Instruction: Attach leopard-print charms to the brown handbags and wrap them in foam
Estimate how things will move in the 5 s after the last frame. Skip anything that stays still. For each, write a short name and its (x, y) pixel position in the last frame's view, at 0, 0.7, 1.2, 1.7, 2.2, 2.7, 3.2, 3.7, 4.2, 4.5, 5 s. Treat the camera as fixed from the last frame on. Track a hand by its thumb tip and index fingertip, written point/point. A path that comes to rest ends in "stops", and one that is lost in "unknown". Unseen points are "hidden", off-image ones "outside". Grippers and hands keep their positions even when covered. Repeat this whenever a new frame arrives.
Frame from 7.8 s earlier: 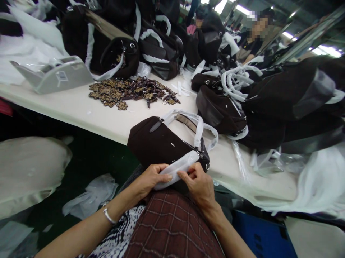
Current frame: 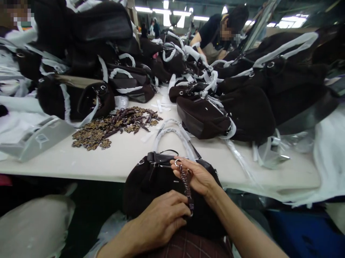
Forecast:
leopard-print charm with braided strap: (186, 185) (188, 193) (189, 196) (184, 203) (182, 204) (180, 200) (183, 200) (186, 199) (190, 199) (192, 199) (201, 199)
left hand: (186, 223)/(193, 221) (188, 187)/(193, 180) (187, 186)/(191, 188) (178, 175)/(178, 178) (184, 188)/(182, 195) (182, 181)/(177, 187) (186, 176)/(182, 186) (192, 188)/(189, 186) (197, 185)/(192, 188) (198, 182)/(196, 185) (202, 178)/(206, 182)
right hand: (179, 162)/(176, 159) (195, 180)/(194, 161) (196, 180)/(194, 171) (190, 184)/(192, 185) (197, 176)/(193, 174) (189, 191)/(188, 190) (187, 187)/(186, 188) (196, 189)/(197, 192) (202, 184)/(194, 186) (205, 182)/(196, 187) (204, 190)/(204, 192)

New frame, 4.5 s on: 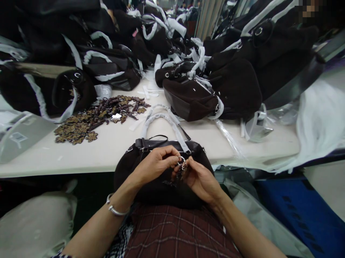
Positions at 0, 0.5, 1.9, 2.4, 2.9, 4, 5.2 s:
leopard-print charm with braided strap: (177, 174) (185, 173) (197, 167) (199, 165) (196, 165) (196, 163) (199, 165)
left hand: (181, 158)/(180, 161) (185, 154)/(190, 157) (189, 148)/(183, 144) (193, 147)/(190, 148) (190, 147)/(189, 147) stops
right hand: (190, 158)/(182, 164) (188, 165)/(189, 167) (197, 153)/(198, 158) (199, 151)/(199, 154) (195, 151)/(194, 153) (192, 149)/(192, 149) (190, 157)/(190, 154)

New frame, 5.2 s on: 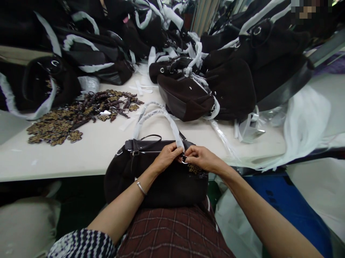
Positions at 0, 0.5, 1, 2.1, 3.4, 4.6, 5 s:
leopard-print charm with braided strap: (194, 168) (187, 169) (183, 177) (176, 173) hidden hidden (172, 172)
white foam sheet: hidden hidden hidden hidden (139, 74) hidden (230, 246)
left hand: (186, 149)/(184, 151) (184, 165)/(185, 163) (185, 166)/(186, 168) (178, 166)/(180, 170) unknown
right hand: (186, 160)/(186, 157) (189, 167)/(192, 165) (182, 178)/(185, 169) (169, 159)/(164, 159) (143, 81)/(142, 82) unknown

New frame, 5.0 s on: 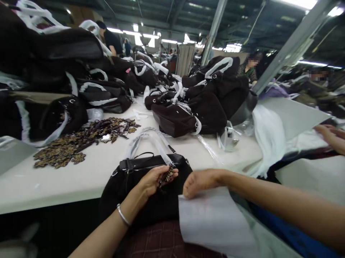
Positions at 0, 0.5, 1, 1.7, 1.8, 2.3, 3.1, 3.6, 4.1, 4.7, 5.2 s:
leopard-print charm with braided strap: (167, 177) (160, 180) (154, 173) (164, 184) (164, 183) (154, 196) (168, 188) (165, 188) (162, 189) hidden hidden
white foam sheet: (213, 222) (176, 195) (153, 215) (162, 211) (161, 209) (156, 202) (165, 207) (159, 206) (158, 202) (153, 206) (155, 202)
left hand: (171, 167)/(173, 169) (172, 171)/(165, 175) (170, 167)/(165, 168) (166, 185)/(156, 171) (167, 186)/(154, 169) (139, 184)/(138, 180) (161, 193)/(166, 180) (162, 181)/(161, 180) (166, 180)/(166, 184) (165, 181)/(166, 181) (165, 187)/(162, 179)
right hand: (187, 195)/(188, 196) (184, 166)/(175, 176) (162, 195)/(159, 190) (168, 173)/(166, 176) (166, 175)/(166, 176) (164, 177)/(165, 175) (170, 174)/(168, 177) (168, 178)/(168, 178) (180, 193)/(178, 175) (163, 182)/(161, 179) (164, 182)/(160, 177)

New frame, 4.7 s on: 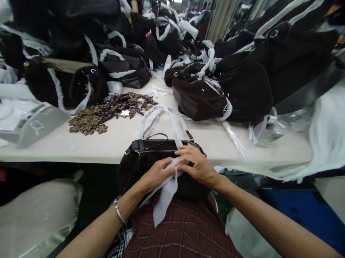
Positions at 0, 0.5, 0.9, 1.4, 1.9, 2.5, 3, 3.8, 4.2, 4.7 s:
white foam sheet: (166, 188) (168, 184) (171, 178) (175, 174) (175, 176) (175, 177) (168, 183) (167, 184) (171, 174) (155, 194)
right hand: (178, 167)/(176, 164) (179, 167)/(175, 161) (212, 141)/(208, 137) (289, 129)/(285, 134) (295, 122)/(292, 123) (250, 146)/(248, 150) (180, 165)/(180, 168) (181, 172)/(177, 159) (179, 173)/(175, 163) (172, 177)/(159, 167)

